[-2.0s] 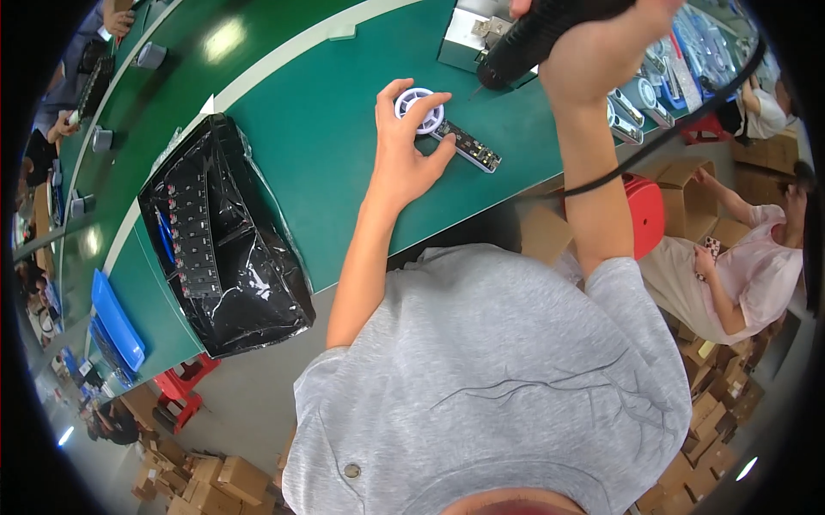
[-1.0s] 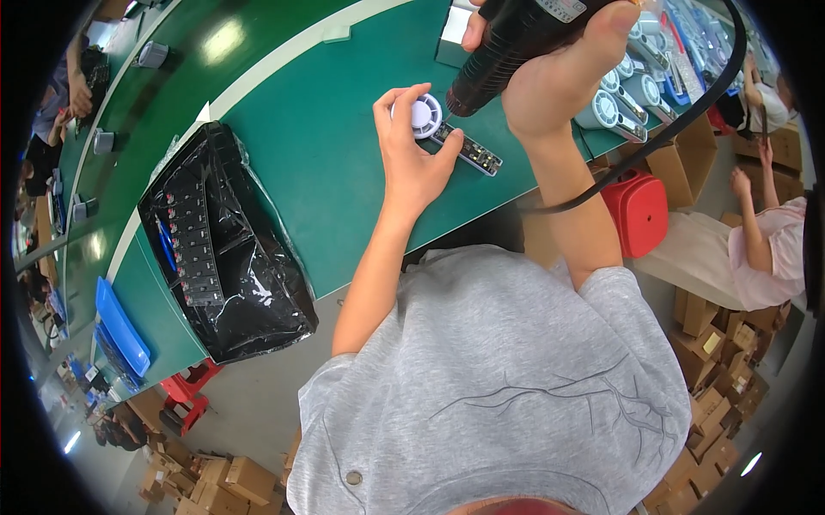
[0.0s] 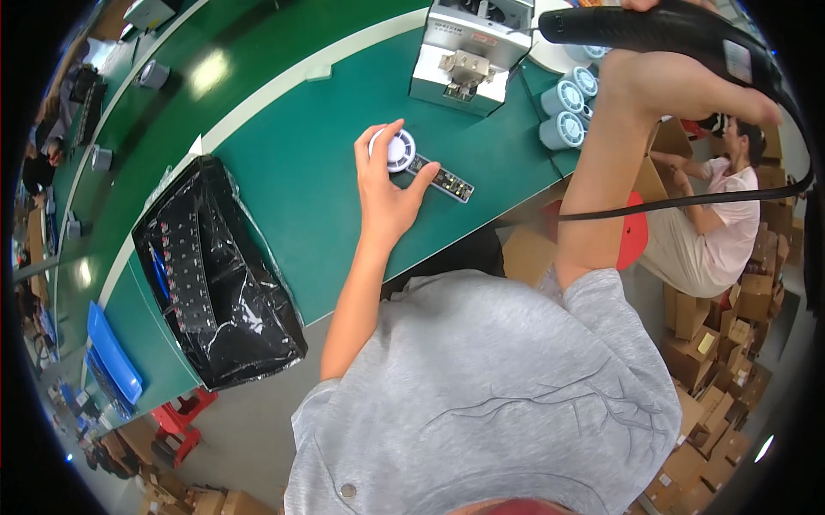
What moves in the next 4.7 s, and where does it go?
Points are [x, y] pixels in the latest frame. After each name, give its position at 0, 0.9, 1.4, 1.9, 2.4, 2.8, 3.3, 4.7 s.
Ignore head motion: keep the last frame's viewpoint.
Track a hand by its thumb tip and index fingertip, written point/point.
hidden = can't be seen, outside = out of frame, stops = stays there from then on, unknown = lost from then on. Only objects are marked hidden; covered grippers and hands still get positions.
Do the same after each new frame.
black corded electric screwdriver: [657, 35] [509, 53] [473, 71] [478, 78] [522, 41] [504, 37] [484, 87] [517, 32]
lavender handheld fan with exposed circuit board: [416, 164] [418, 163] [418, 162] [416, 163] [414, 164] [351, 164] stops
right hand: [767, 105]/[691, 2] [636, 15]/outside [586, 20]/[452, 28] [587, 43]/[441, 45] outside outside [601, 50]/[456, 32] outside

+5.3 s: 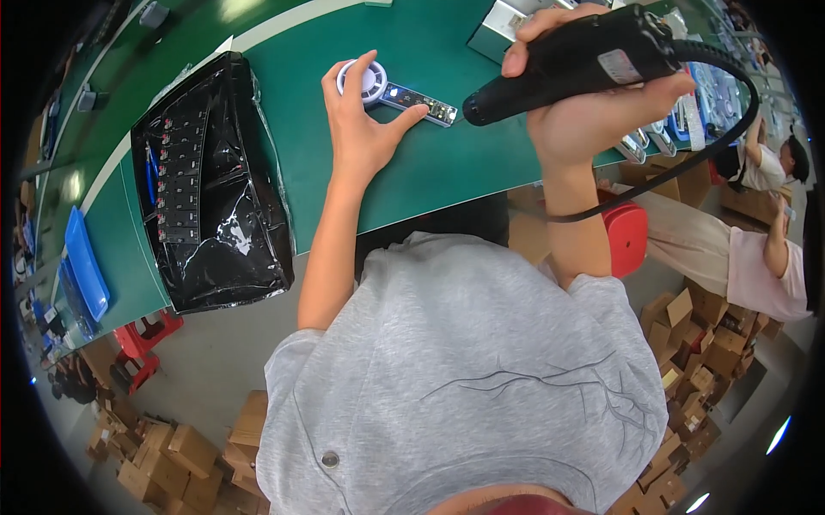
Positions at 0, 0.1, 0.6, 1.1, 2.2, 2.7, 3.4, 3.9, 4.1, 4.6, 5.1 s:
black corded electric screwdriver: [574, 62] [565, 61] [559, 63] [551, 75] [606, 139] [564, 136] [664, 63] [567, 20] [513, 37] [433, 56] [437, 59]
lavender handheld fan with exposed circuit board: [391, 94] [390, 95] [389, 95] [388, 94] [388, 93] [388, 93] [388, 93] [390, 95] [407, 108] stops
right hand: [693, 83]/[591, 18] [690, 82]/[550, 18] [673, 96]/[527, 29] [659, 134]/[499, 41] [702, 114]/[612, 72] [635, 93]/[553, 70] unknown

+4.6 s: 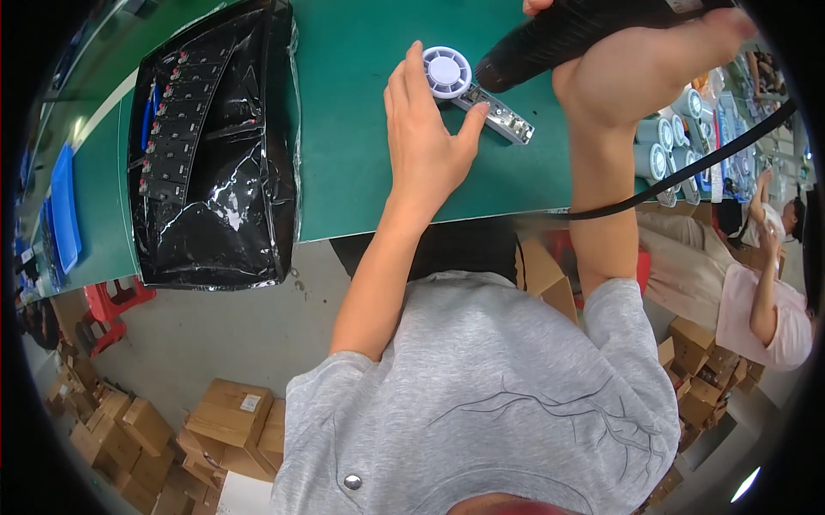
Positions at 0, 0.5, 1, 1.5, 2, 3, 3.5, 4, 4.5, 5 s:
black corded electric screwdriver: [580, 26] [588, 30] [662, 105] [740, 122] [632, 190] [606, 163] [601, 154] [599, 157] [600, 162] [752, 157]
lavender handheld fan with exposed circuit board: [469, 95] [467, 96] [463, 96] [463, 35] outside outside outside hidden hidden hidden
lavender handheld fan with exposed circuit board: hidden hidden hidden outside outside outside [429, 78] [457, 108] [454, 114] [461, 113]
left hand: [479, 110]/[419, 46] [479, 110]/[417, 46] [507, 137]/[484, 100] [483, 77]/[463, 50] outside outside [494, 47]/[449, 23] [470, 122]/[466, 95] [474, 159]/[470, 126] [482, 186]/[483, 129]

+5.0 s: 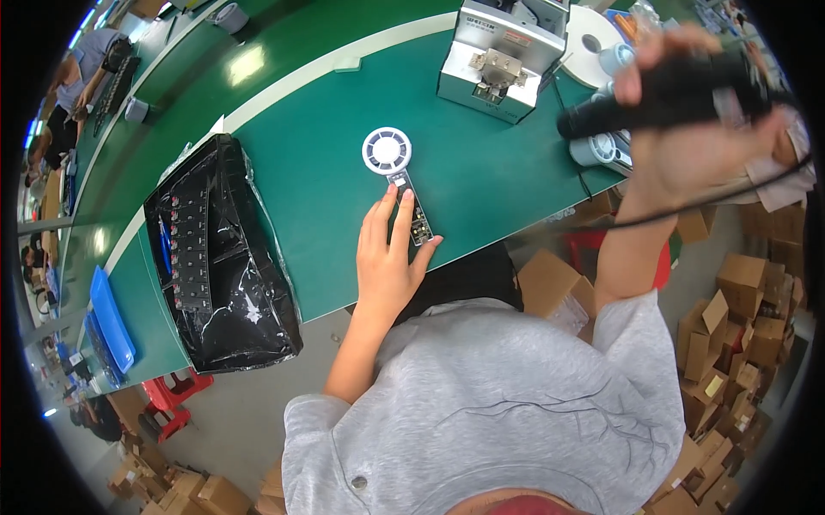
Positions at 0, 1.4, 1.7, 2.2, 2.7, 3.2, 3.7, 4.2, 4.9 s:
black corded electric screwdriver: [670, 97] [432, 79] [590, 35] [629, 3] [517, 23] [432, 81] [433, 84] [419, 100] [508, 31]
left hand: [436, 237]/[411, 193] [442, 236]/[426, 196] [440, 237]/[423, 195] [437, 237]/[420, 197] [439, 234]/[421, 195] [444, 235]/[425, 194] [443, 235]/[425, 194] [443, 237]/[424, 196] [439, 227]/[430, 187]
right hand: [781, 139]/[664, 28] outside/[375, 37] unknown

